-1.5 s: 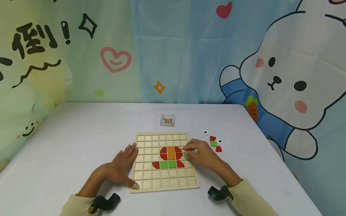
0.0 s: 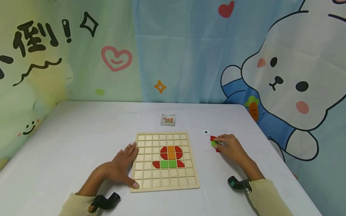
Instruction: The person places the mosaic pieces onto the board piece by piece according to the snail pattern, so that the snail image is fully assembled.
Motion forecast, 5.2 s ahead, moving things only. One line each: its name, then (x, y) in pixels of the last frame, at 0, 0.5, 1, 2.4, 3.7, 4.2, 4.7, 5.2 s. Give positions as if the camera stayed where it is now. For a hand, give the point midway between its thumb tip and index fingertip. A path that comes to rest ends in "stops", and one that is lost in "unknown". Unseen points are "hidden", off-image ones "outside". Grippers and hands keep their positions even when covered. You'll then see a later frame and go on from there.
green square tile: (214, 144) (213, 143) (207, 141) (159, 154) (156, 157) stops
right hand: (217, 142) (215, 141) (210, 139) (163, 152) (169, 150) (191, 149) (215, 149) (222, 150)

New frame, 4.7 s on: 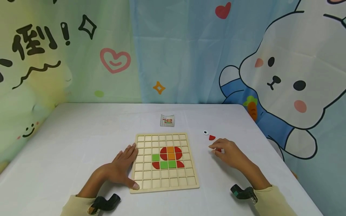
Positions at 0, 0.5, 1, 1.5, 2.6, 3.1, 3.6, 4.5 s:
red quarter-circle tile: (218, 150) (218, 150) (219, 151) (206, 144) (170, 144) (155, 149) stops
right hand: (214, 149) (221, 149) (221, 151) (208, 143) (174, 142) (160, 146) (160, 149) (180, 140)

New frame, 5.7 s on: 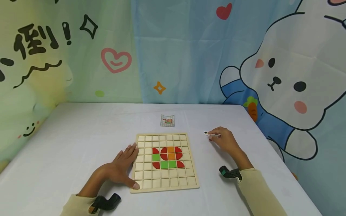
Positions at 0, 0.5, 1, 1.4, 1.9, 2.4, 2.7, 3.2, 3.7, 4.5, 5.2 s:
red quarter-circle tile: (211, 139) (210, 138) (211, 138) (210, 133) (201, 136) (191, 135) (177, 140) (156, 144) (148, 151) stops
right hand: (212, 135) (212, 137) (212, 138) (210, 134) (203, 132) (194, 133) (182, 137) (162, 141) (153, 147) (166, 137) (202, 129)

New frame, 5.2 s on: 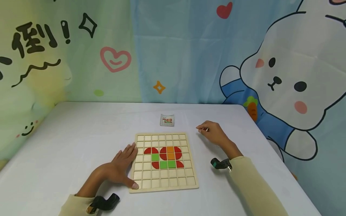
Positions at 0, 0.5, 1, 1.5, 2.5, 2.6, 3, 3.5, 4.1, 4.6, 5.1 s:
round white eye tile: (205, 132) (205, 132) (199, 133) (187, 134) (156, 143) stops
right hand: (201, 129) (206, 132) (201, 132) (189, 134) (159, 141) (159, 141) (158, 141) (166, 139) (188, 140) (205, 142) (220, 141)

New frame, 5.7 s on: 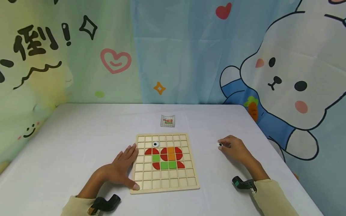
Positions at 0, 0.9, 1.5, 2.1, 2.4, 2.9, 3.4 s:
round white eye tile: (220, 145) (206, 140) (186, 138) (164, 139) (156, 141) (148, 144) (148, 145)
right hand: (222, 143) (208, 138) (188, 137) (167, 138) (158, 140) (151, 143) (151, 143)

